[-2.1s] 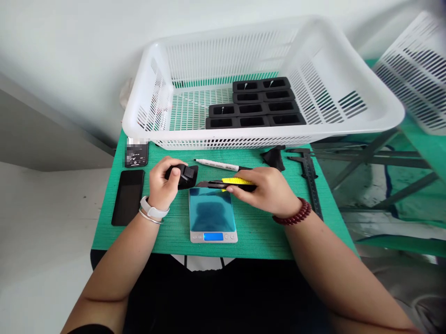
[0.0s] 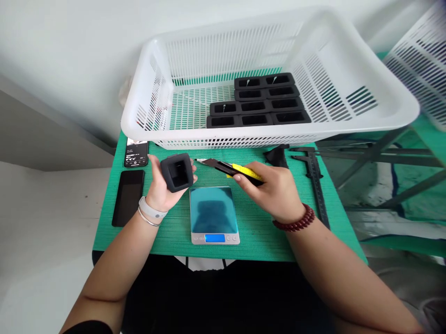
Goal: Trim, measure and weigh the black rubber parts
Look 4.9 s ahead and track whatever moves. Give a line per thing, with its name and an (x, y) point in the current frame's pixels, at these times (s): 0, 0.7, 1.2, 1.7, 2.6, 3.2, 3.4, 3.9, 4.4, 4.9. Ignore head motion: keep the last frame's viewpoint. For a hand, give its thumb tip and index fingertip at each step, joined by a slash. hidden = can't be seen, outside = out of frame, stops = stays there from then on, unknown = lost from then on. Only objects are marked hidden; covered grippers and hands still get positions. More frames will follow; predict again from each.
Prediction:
black rubber part: (177, 173) (187, 178) (195, 183) (195, 188) (195, 188) (196, 185) (196, 186) (189, 184) (193, 169) (193, 171)
yellow and black utility knife: (241, 173) (234, 187) (233, 188) (232, 190) (240, 173) (231, 191) (242, 171) (241, 173) (241, 176) (244, 174)
left hand: (149, 151)/(186, 161) (183, 161)/(195, 157) (195, 170)/(202, 175) (197, 171)/(201, 177) (198, 173)/(202, 179) (196, 174)/(204, 180) (196, 173)/(205, 180) (190, 169)/(203, 165) (181, 161)/(198, 160) (179, 171)/(195, 162)
right hand: (233, 176)/(241, 178) (227, 192)/(231, 185) (226, 190)/(231, 184) (226, 191)/(231, 186) (234, 179)/(237, 175) (225, 192)/(230, 186) (235, 175)/(240, 173) (234, 176)/(238, 174) (234, 180)/(236, 176) (237, 178)/(238, 178)

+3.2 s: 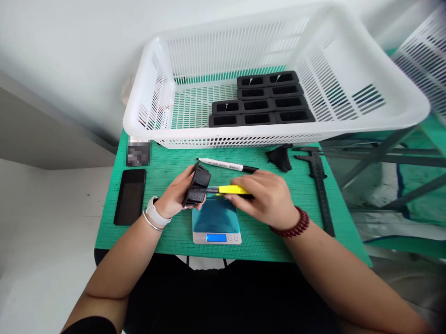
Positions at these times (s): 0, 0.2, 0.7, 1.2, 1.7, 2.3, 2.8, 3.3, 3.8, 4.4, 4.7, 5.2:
black rubber part: (198, 185) (198, 186) (191, 183) (195, 169) (195, 171) (198, 171) (197, 170) (196, 170) (196, 172) (193, 168) (193, 168) (183, 169)
yellow and black utility knife: (233, 191) (245, 171) (244, 172) (243, 175) (247, 173) (246, 178) (249, 171) (246, 181) (249, 172) (246, 173) (245, 174) (239, 178)
left hand: (198, 174)/(206, 180) (198, 172)/(207, 179) (192, 168)/(205, 164) (182, 160)/(200, 159) (181, 170)/(197, 161) (184, 176)/(198, 162) (186, 177)/(197, 162) (183, 177)/(197, 163) (181, 178)/(198, 163) (178, 172)/(192, 161) (178, 172)/(191, 161) (171, 163)/(179, 163)
right hand: (227, 192)/(232, 186) (237, 175)/(242, 173) (236, 176)/(240, 173) (236, 179)/(238, 175) (239, 178)/(240, 177) (238, 180)/(237, 181) (239, 176)/(239, 177) (238, 182)/(239, 177) (240, 179)/(240, 175) (237, 178)/(238, 176) (236, 178)/(236, 177) (232, 180)/(238, 176)

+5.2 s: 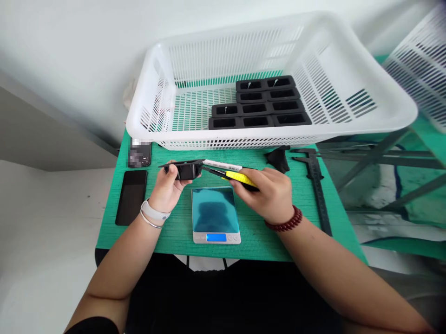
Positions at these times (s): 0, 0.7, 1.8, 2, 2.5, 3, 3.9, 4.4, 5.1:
black rubber part: (185, 170) (185, 170) (186, 168) (187, 168) (193, 173) (192, 175) (183, 169) (189, 175) (185, 174)
yellow and black utility knife: (238, 178) (238, 180) (238, 179) (239, 181) (235, 184) (239, 184) (249, 175) (236, 187) (236, 181)
left hand: (173, 164)/(180, 164) (175, 162)/(186, 164) (171, 156)/(187, 169) (170, 152)/(188, 166) (185, 159)/(207, 175) (189, 161)/(205, 176) (196, 175)/(178, 162) (195, 179)/(185, 175) (188, 175)/(182, 176)
right hand: (232, 180)/(237, 177) (233, 179)/(238, 176) (232, 180)/(236, 177) (231, 182)/(236, 178) (229, 186)/(232, 177) (232, 184)/(233, 176) (241, 177)/(243, 174) (225, 188)/(231, 184) (228, 184)/(233, 180)

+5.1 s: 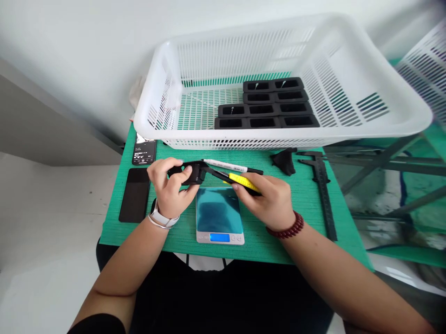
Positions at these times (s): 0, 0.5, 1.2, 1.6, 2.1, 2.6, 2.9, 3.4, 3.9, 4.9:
black rubber part: (191, 173) (189, 173) (183, 178) (185, 178) (187, 177) (186, 175) (188, 174) (181, 167) (181, 156) (201, 189)
yellow and black utility knife: (240, 182) (239, 182) (239, 186) (239, 187) (242, 183) (235, 196) (238, 192) (272, 171) (293, 202) (293, 202)
black caliper: (323, 186) (323, 186) (323, 186) (323, 186) (323, 186) (323, 186) (323, 186) (323, 186) (331, 183) (320, 207)
left hand: (194, 174)/(189, 175) (201, 175)/(182, 171) (191, 177)/(173, 179) (190, 176)/(177, 180) (188, 175)/(179, 183) (188, 173)/(178, 187) (190, 172)/(183, 183) (192, 171)/(175, 166) (180, 161)/(171, 148) (179, 168)/(206, 172)
right hand: (234, 184)/(238, 181) (232, 184)/(236, 181) (232, 188)/(238, 184) (236, 191)/(241, 182) (240, 186)/(245, 180) (224, 189)/(233, 203) (227, 187)/(234, 201) (264, 177)/(267, 179) (314, 191)/(331, 182) (312, 206)/(324, 205)

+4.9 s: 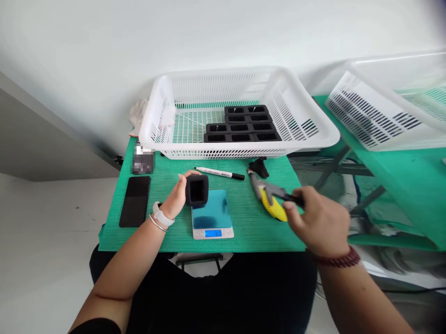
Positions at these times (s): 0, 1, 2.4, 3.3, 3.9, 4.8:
black rubber part: (197, 190) (194, 184) (190, 179) stops
black caliper: (280, 194) (222, 196) (214, 192) (212, 196) stops
left hand: (179, 173)/(200, 177) (181, 174)/(200, 177) (182, 181)/(196, 172) (166, 169)/(188, 171) (160, 169)/(186, 168) (157, 170)/(188, 171)
right hand: (280, 199)/(290, 198) (225, 205)/(226, 195) (228, 205)/(220, 191) (222, 206)/(228, 207) (222, 208)/(223, 200) (220, 206)/(224, 205)

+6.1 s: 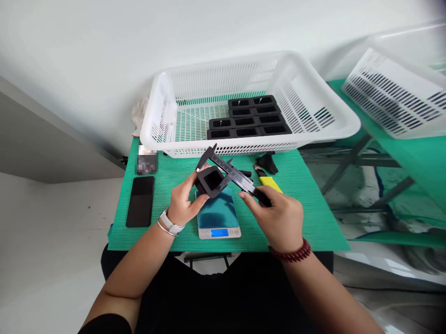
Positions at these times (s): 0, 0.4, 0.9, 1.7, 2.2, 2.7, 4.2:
black rubber part: (210, 181) (202, 177) (205, 181) (200, 176) (201, 177) (195, 174) (197, 174)
black caliper: (238, 177) (253, 174) (236, 185) (239, 182) (241, 182) (251, 174) (250, 181)
left hand: (208, 195)/(202, 167) (200, 186)/(193, 168) (206, 193)/(198, 180) (207, 193)/(193, 171) (209, 192)/(194, 173) (196, 186)/(186, 172) (191, 180)/(190, 167)
right hand: (241, 193)/(254, 195) (254, 192)/(267, 194) (235, 197)/(248, 201) (238, 190)/(250, 193) (239, 190)/(255, 200) (246, 183)/(257, 188) (245, 187)/(264, 200)

